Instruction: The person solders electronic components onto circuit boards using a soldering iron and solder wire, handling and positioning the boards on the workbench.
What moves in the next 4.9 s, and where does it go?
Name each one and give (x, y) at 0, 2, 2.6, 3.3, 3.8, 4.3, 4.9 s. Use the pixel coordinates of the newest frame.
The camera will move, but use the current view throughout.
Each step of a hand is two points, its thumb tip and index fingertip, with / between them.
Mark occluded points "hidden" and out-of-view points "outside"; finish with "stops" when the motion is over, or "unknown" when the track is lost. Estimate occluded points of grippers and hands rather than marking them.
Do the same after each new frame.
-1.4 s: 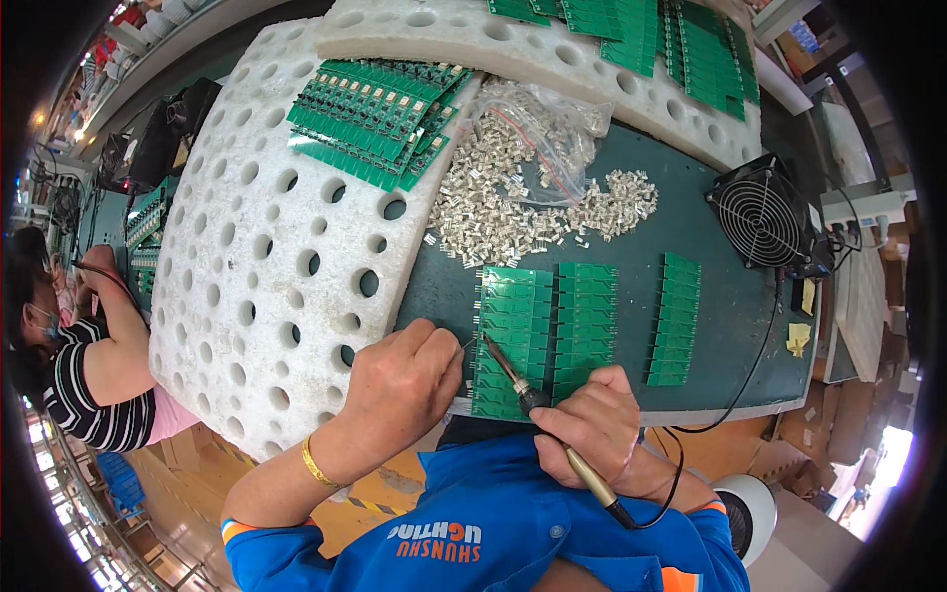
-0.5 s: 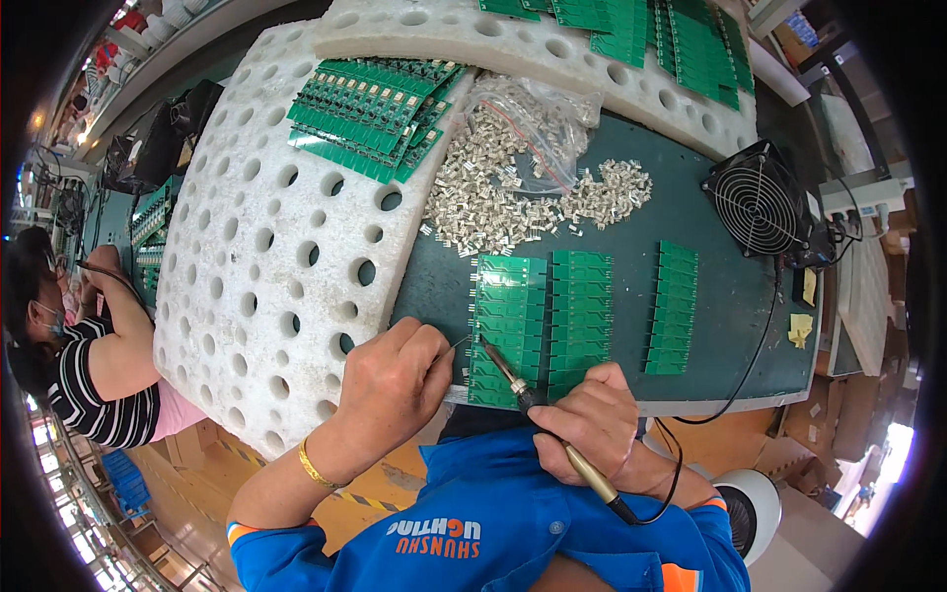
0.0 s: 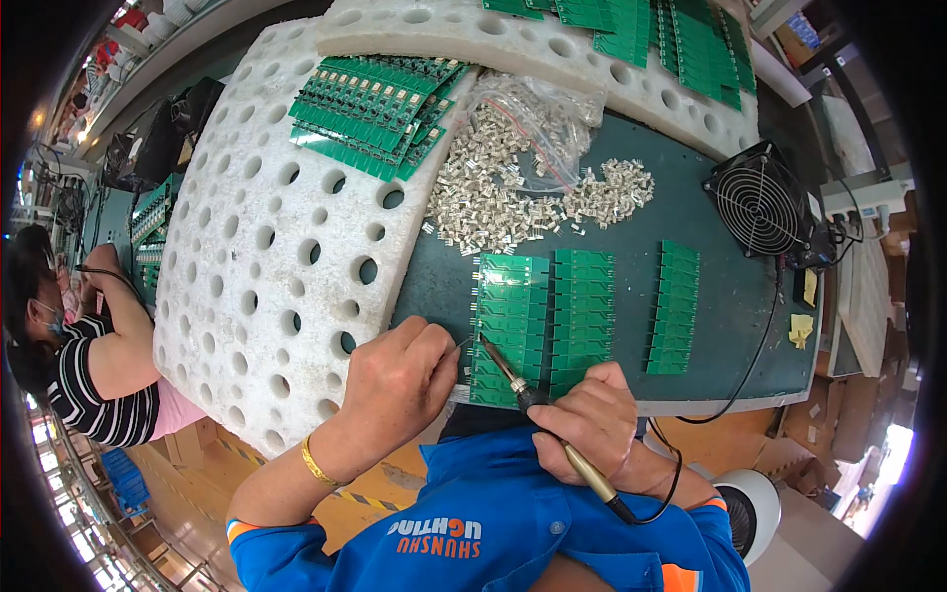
soldering iron: (540, 407) hidden (533, 417) (533, 415) (539, 420) (552, 413) (559, 417)
solder wire: (459, 345) (464, 352) (464, 350) (464, 350) (462, 353) (451, 398) (536, 450)
left hand: (448, 351)/(442, 357) (453, 355)/(450, 360) (455, 355)/(449, 359) (454, 357)/(450, 360) (449, 358)/(445, 362) (451, 407)/(439, 409) (543, 455)/(538, 449)

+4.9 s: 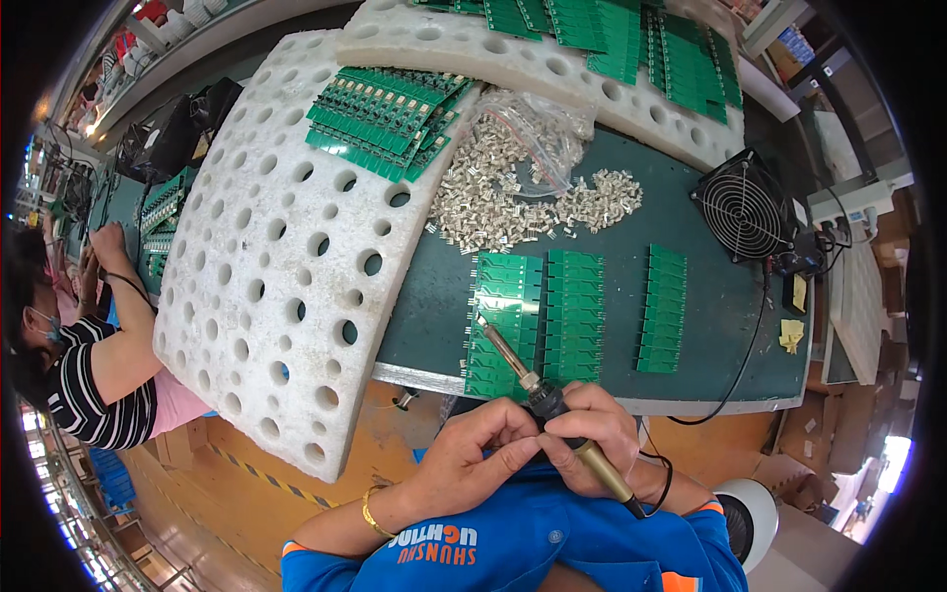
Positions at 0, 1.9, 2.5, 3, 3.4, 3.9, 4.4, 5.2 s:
soldering iron: (552, 406) (538, 405) (534, 408) (532, 410) (532, 411) (531, 414) stops
solder wire: (530, 440) (445, 367) (450, 371) stops
left hand: (536, 446)/(532, 442) (437, 374)/(435, 376) (444, 382)/(441, 381) (445, 381)/(444, 379) unknown
right hand: (530, 440)/(547, 417) (534, 427)/(538, 410) (528, 434)/(531, 416) (524, 438)/(528, 419) (523, 441)/(527, 418) (520, 445)/(527, 421) (512, 457)/(524, 424) (509, 455)/(523, 424)

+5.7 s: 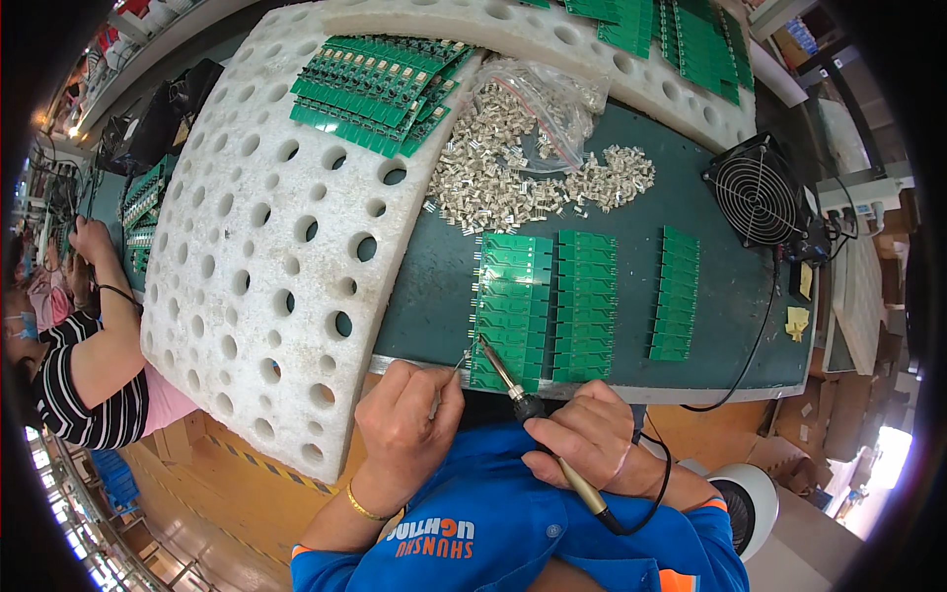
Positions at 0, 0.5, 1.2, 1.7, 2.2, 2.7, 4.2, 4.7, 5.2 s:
soldering iron: (534, 414) (533, 417) (535, 416) (538, 416) (576, 415) (555, 429) (536, 429) (536, 433) (531, 437)
solder wire: (456, 367) (456, 366) (458, 364) (455, 365) (444, 374) (449, 390) (456, 386) stops
left hand: (448, 378)/(448, 375) (447, 374)/(447, 375) (450, 373)/(449, 373) (445, 376)/(446, 374) (433, 384)/(428, 391) (448, 393)/(440, 399) (453, 390)/(448, 395) stops
right hand: (516, 454)/(530, 423) (516, 457)/(530, 425) (517, 457)/(531, 426) (522, 456)/(535, 426) (559, 448)/(572, 423) (546, 461)/(558, 437) (521, 465)/(535, 440) (518, 470)/(532, 442) (511, 485)/(530, 445)

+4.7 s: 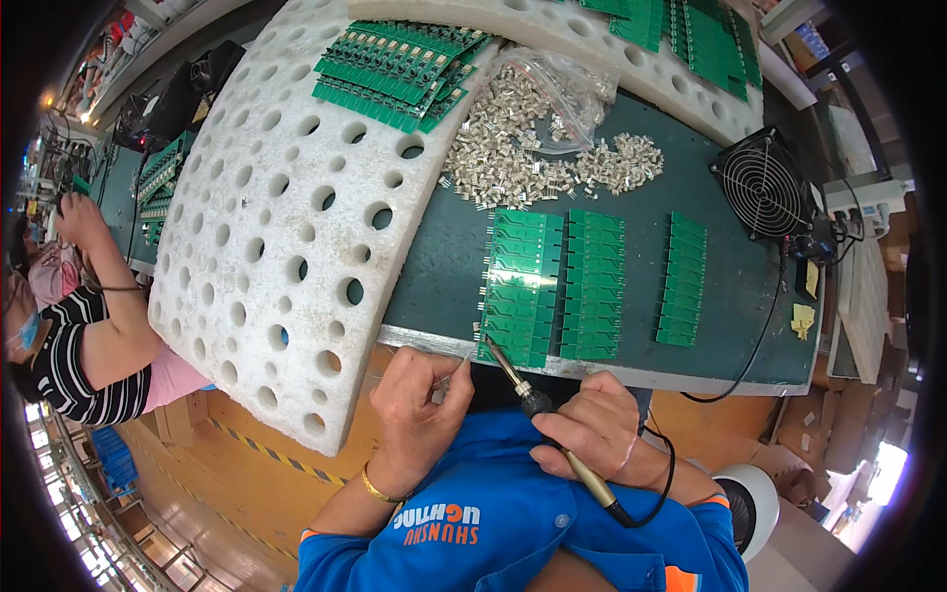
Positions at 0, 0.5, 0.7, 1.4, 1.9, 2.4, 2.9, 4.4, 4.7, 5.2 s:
right hand: (522, 449)/(538, 419) (515, 464)/(535, 422) (512, 467)/(532, 425) (508, 467)/(530, 429) (509, 467)/(531, 429) (516, 458)/(536, 421) (521, 450)/(537, 417) (529, 454)/(540, 430) stops

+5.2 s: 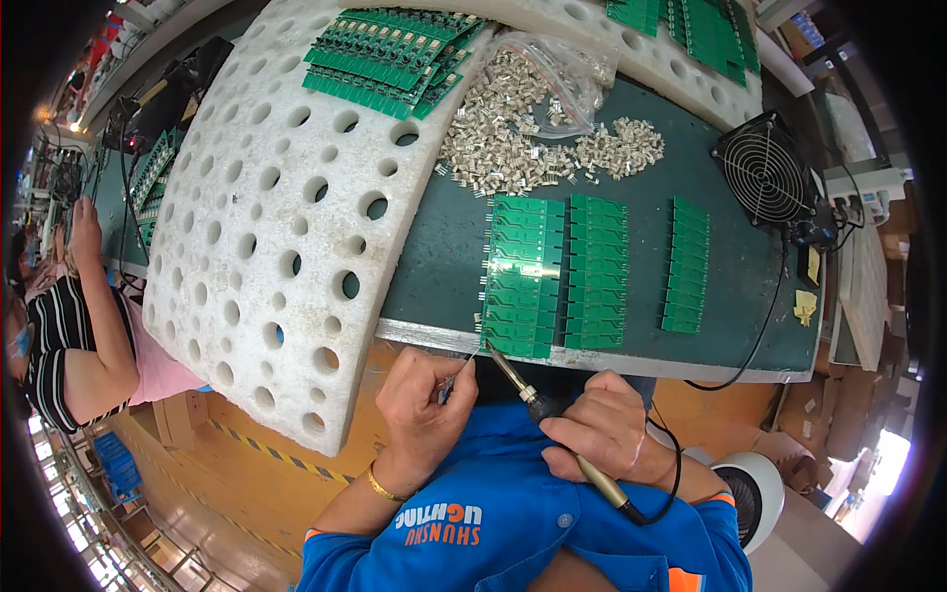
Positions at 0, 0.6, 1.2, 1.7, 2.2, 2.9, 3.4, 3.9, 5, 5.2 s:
solder wire: (469, 360) (472, 360) (473, 362) (472, 362) (467, 360) (469, 357) (469, 361) (470, 360) (447, 356) (446, 363)
right hand: (537, 450)/(547, 424) (531, 456)/(542, 428) (516, 465)/(538, 433) (518, 467)/(538, 434) (520, 458)/(540, 430) (517, 460)/(539, 431) (514, 458)/(537, 434) (514, 457)/(538, 432) (529, 448)/(546, 428) (528, 446)/(545, 427)

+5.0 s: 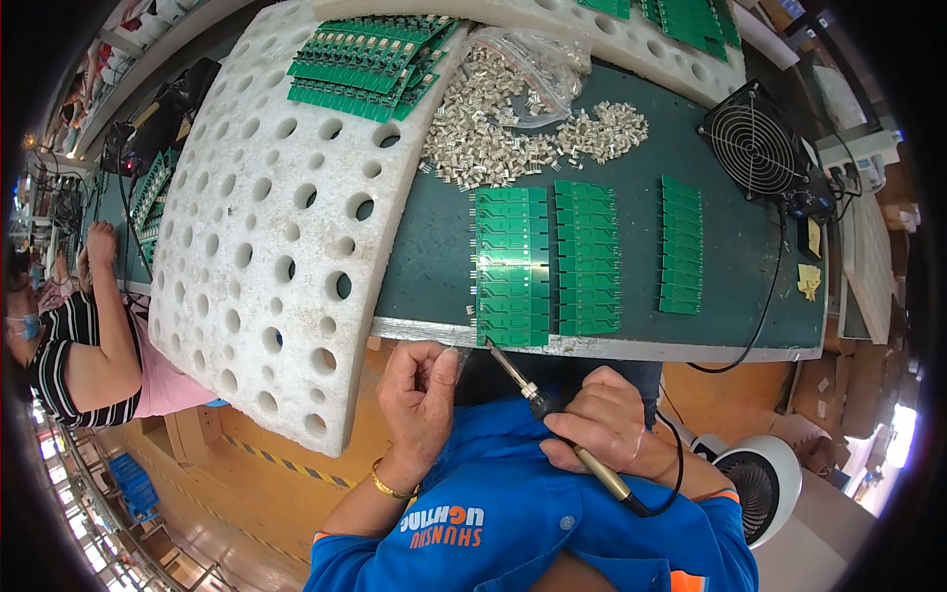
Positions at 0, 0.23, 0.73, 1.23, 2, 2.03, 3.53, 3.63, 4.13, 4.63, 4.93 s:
soldering iron: (549, 411) (547, 410) (557, 409) (560, 375) (538, 330) (538, 329) (630, 277) (639, 274) (658, 257) (695, 268) (696, 270)
solder wire: (445, 352) (444, 359) (443, 349) (436, 348) (451, 338) (451, 338) (432, 324) (447, 321) (463, 311) (560, 263) (575, 264)
green circuit board panel: (512, 265) (512, 265) (512, 265) (512, 265) (513, 266) (514, 266) (562, 243) (565, 237) (584, 219) (637, 224) (638, 225)
small metal connector: (469, 309) (469, 309) (469, 309) (469, 309) (469, 309) (469, 309) (469, 309) (480, 307) (539, 292) (605, 275) hidden
left hand: (449, 352)/(444, 356) (455, 355)/(448, 357) (449, 349)/(452, 352) (443, 350)/(454, 344) (462, 339)/(472, 324) (463, 339)/(473, 325) (447, 314)/(441, 309) (460, 312)/(451, 305) (477, 310)/(472, 301) (588, 276)/(577, 252) (604, 278)/(593, 253)
right hand: (531, 440)/(547, 418) (530, 437)/(546, 416) (540, 435)/(554, 415) (530, 432)/(539, 398) (538, 365)/(519, 350) (539, 365)/(519, 350) (591, 314)/(619, 286) (596, 311)/(626, 285) (615, 290)/(647, 267) (652, 296)/(686, 276) (655, 298)/(690, 278)

